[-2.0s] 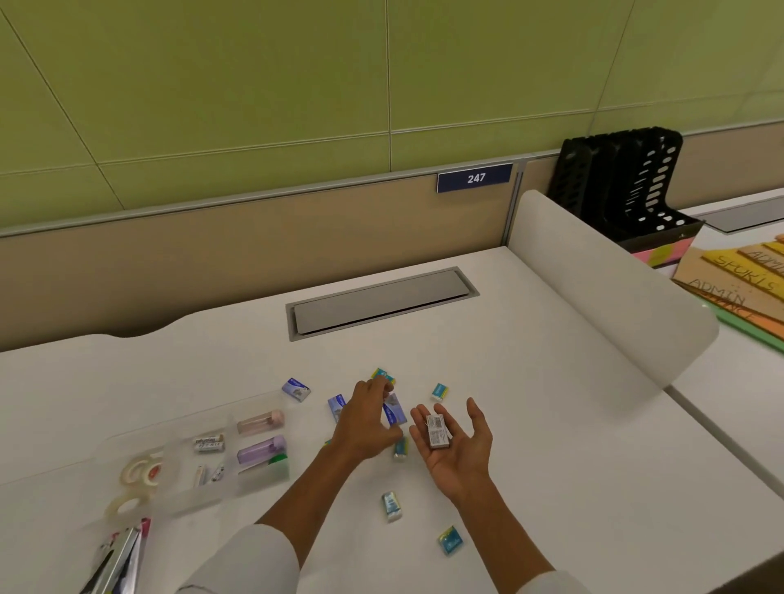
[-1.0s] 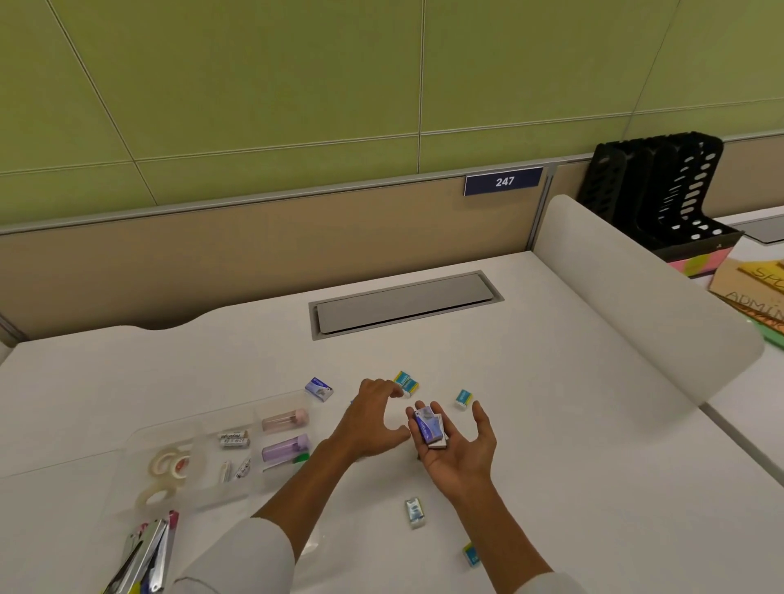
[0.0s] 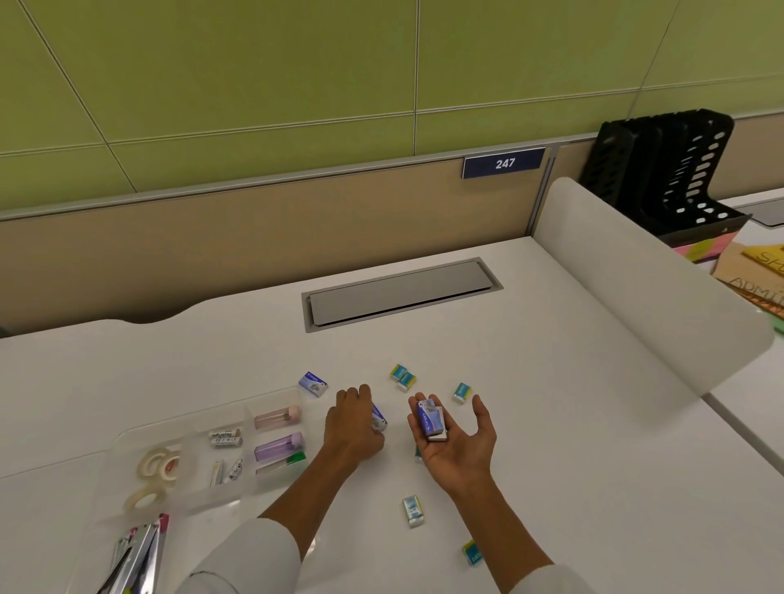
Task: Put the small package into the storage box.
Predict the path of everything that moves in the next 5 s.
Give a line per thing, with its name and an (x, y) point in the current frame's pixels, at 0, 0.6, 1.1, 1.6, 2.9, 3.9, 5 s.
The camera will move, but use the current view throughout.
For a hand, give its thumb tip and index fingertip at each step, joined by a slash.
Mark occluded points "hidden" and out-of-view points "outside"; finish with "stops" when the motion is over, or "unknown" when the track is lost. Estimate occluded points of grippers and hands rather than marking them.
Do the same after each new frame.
small blue and white package: (439, 434) (450, 444) (452, 444) hidden hidden hidden hidden
small blue and white package: (430, 418) (443, 427) (447, 427) (434, 416) hidden hidden hidden
small blue and white package: (377, 419) (418, 418) (434, 430) (422, 421) hidden hidden hidden
small blue and white package: (314, 383) (314, 383) (314, 383) (314, 383) (444, 419) (332, 462) (204, 528)
left hand: (383, 430)/(370, 394) (429, 442)/(413, 405) (411, 429)/(400, 391) (353, 400)/(337, 371) (463, 441)/(456, 386) (269, 566)/(220, 457) (197, 593)/(177, 489)
right hand: (465, 399)/(427, 400) (481, 407)/(441, 410) (482, 407)/(440, 405) (466, 394)/(424, 395) (480, 398)/(428, 396) (324, 441)/(316, 439) (167, 546)/(180, 502)

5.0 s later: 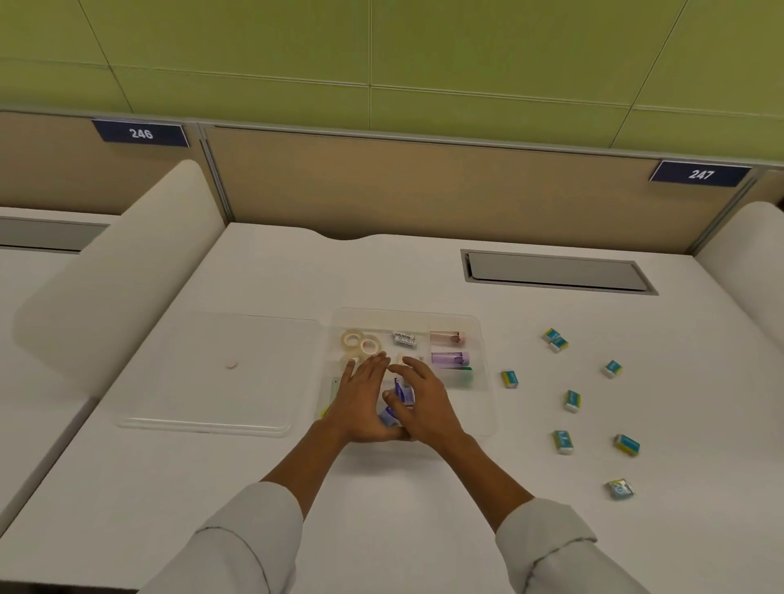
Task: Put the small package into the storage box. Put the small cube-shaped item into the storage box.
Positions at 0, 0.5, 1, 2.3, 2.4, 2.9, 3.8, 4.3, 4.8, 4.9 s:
small teal and yellow block: (562, 441) (562, 441) hidden (642, 446) (645, 447) (640, 452) (665, 449) (633, 429) (623, 420) (625, 423)
small teal and yellow block: (620, 489) (620, 489) hidden (660, 491) (651, 491) (708, 442) (716, 437) (679, 419) (665, 407) (666, 410)
small teal and yellow block: (627, 445) (627, 445) (627, 445) (627, 445) (627, 445) (638, 436) (654, 422) (659, 408) (646, 397) (646, 400)
left hand: (415, 426)/(392, 356) (442, 424)/(416, 346) (576, 441)/(577, 381) (646, 500)/(624, 467) (635, 501)/(616, 474) (681, 450)/(666, 436) (652, 429)/(643, 408) (625, 405)/(626, 384) (582, 413)/(585, 376) (588, 414)/(588, 374)
right hand: (387, 391)/(393, 366) (457, 364)/(449, 361) (645, 407)/(588, 393) (710, 427)/(646, 416) (713, 428)/(648, 418) (706, 427)/(643, 418) (739, 425)/(664, 414) (694, 403)/(638, 397) (682, 394)/(625, 389) (684, 396)/(626, 391)

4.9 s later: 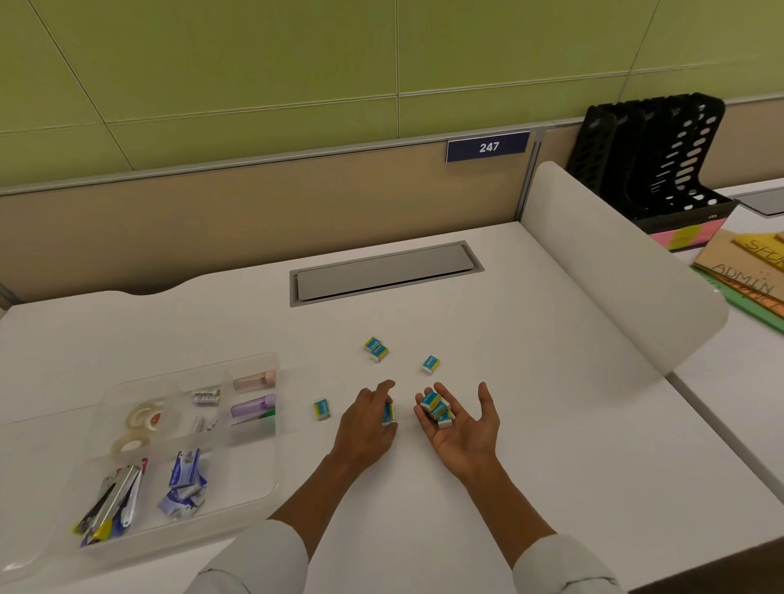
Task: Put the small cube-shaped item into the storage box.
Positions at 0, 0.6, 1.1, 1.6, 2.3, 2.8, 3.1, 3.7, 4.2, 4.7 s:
small teal and yellow block: (388, 413) (396, 401) (397, 400) (405, 392) hidden hidden hidden hidden hidden hidden
small teal and yellow block: (321, 409) (321, 409) (344, 401) (371, 391) (447, 378) (477, 375) (477, 374) (460, 370) (444, 367) (444, 369)
left hand: (398, 424)/(392, 382) (417, 418)/(394, 362) (344, 428)/(334, 389) (381, 404)/(373, 368) (433, 354)/(424, 325) (423, 372)/(431, 360) (428, 373)/(430, 368) (452, 369)/(445, 351) (376, 361)/(388, 335) (388, 371)/(392, 342)
right hand: (472, 383)/(430, 390) (432, 380)/(398, 386) (430, 380)/(395, 387) (442, 376)/(403, 382) (456, 364)/(432, 361) (481, 361)/(463, 359) (484, 360)/(463, 359) (474, 360)/(439, 356) (446, 354)/(429, 355) (457, 352)/(430, 354)

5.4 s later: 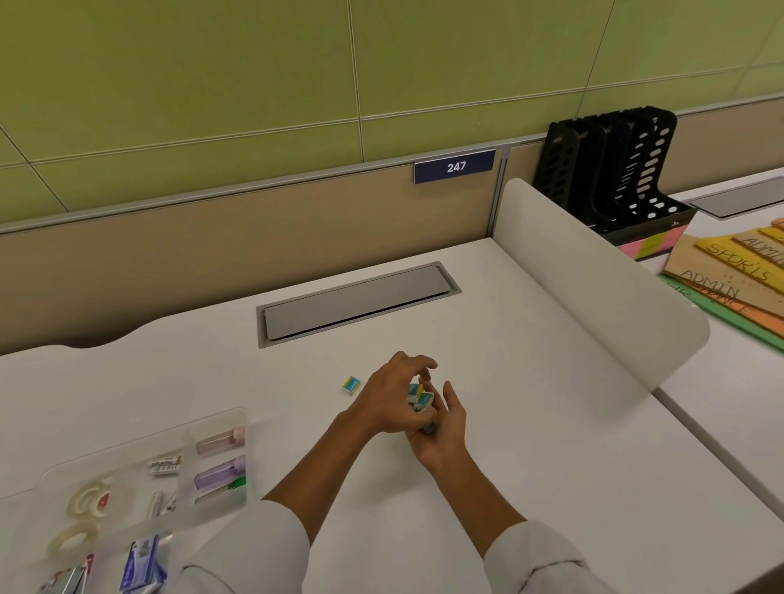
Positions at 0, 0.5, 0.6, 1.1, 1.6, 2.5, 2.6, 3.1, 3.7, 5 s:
small teal and yellow block: (352, 385) (352, 385) (352, 385) (366, 389) (384, 396) (377, 424) (363, 432) (304, 461) hidden hidden
left hand: (434, 411)/(436, 365) (372, 393)/(371, 367) (356, 402)/(357, 369) (358, 407)/(364, 398) (397, 404)/(391, 383) (350, 458)/(326, 421) (332, 480)/(304, 441) (254, 569)/(210, 482) outside/(166, 515) outside/(111, 531)
right hand: (439, 383)/(412, 378) (427, 391)/(407, 386) (425, 392)/(404, 388) (429, 393)/(406, 390) (420, 399)/(397, 396) (395, 410)/(373, 416) (383, 415)/(362, 424) (320, 441)/(296, 455) (229, 479)/(219, 490) (128, 581)/(146, 530)

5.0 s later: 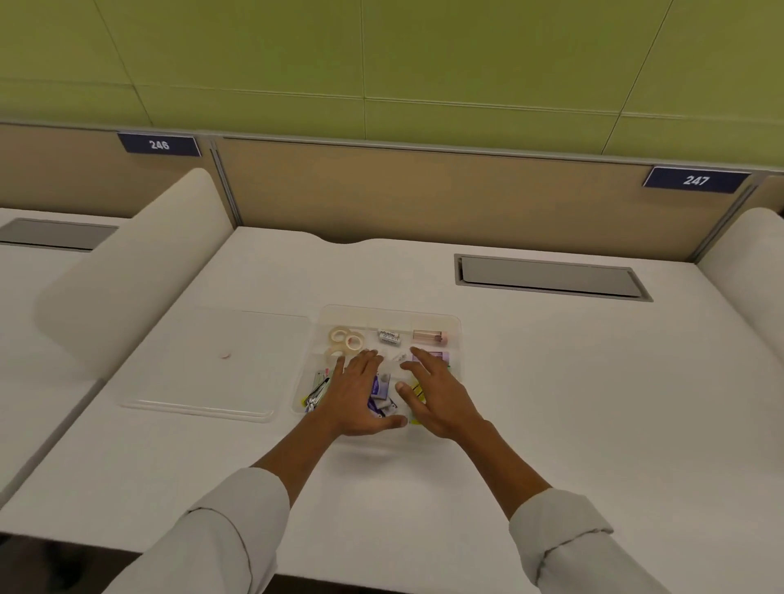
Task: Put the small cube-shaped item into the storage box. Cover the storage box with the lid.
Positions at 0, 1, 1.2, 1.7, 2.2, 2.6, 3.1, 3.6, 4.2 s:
clear plastic lid with orange dot: (225, 355) (225, 355) (225, 355) (225, 355) (222, 349) (222, 310) (220, 272) (255, 258) (352, 303)
left hand: (408, 418)/(382, 353) (221, 394)/(213, 353) (201, 415)/(203, 361) (193, 415)/(203, 366) (158, 390)/(182, 366) (155, 324)/(172, 317) (153, 241)/(107, 209) (167, 198)/(155, 192) (268, 272)/(266, 263)
right hand: (400, 383)/(402, 363) (220, 388)/(234, 344) (217, 414)/(231, 355) (233, 428)/(232, 374) (250, 377)/(229, 359) (267, 322)/(261, 315) (276, 279)/(277, 280) (312, 225)/(333, 212) (387, 327)/(425, 302)

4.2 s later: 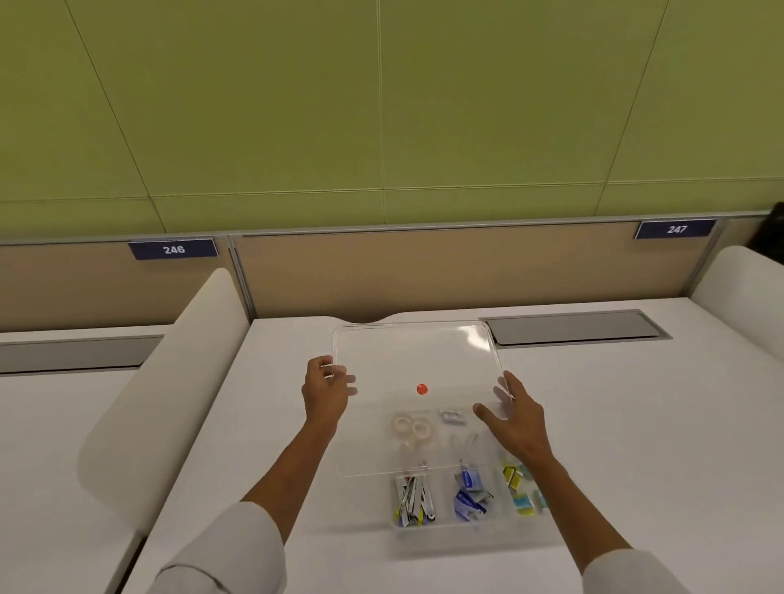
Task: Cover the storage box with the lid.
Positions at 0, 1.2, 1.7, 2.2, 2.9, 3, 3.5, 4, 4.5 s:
clear plastic lid with orange dot: (421, 389) (466, 445) (466, 446) (466, 448) (465, 449) (466, 447) (472, 447) stops
left hand: (338, 372)/(333, 362) (417, 437)/(393, 420) (438, 408)/(409, 383) (434, 409)/(409, 389) (436, 418)/(406, 390) (438, 425)/(405, 397) (483, 516)/(415, 440) (482, 519)/(416, 440) (485, 519)/(427, 443)
right hand: (474, 411)/(501, 378) (507, 445)/(531, 427) (479, 401)/(496, 378) (486, 401)/(493, 381) (496, 405)/(503, 380) (500, 412)/(511, 385) (509, 495)/(535, 433) (504, 509)/(529, 432) (503, 503)/(524, 435)

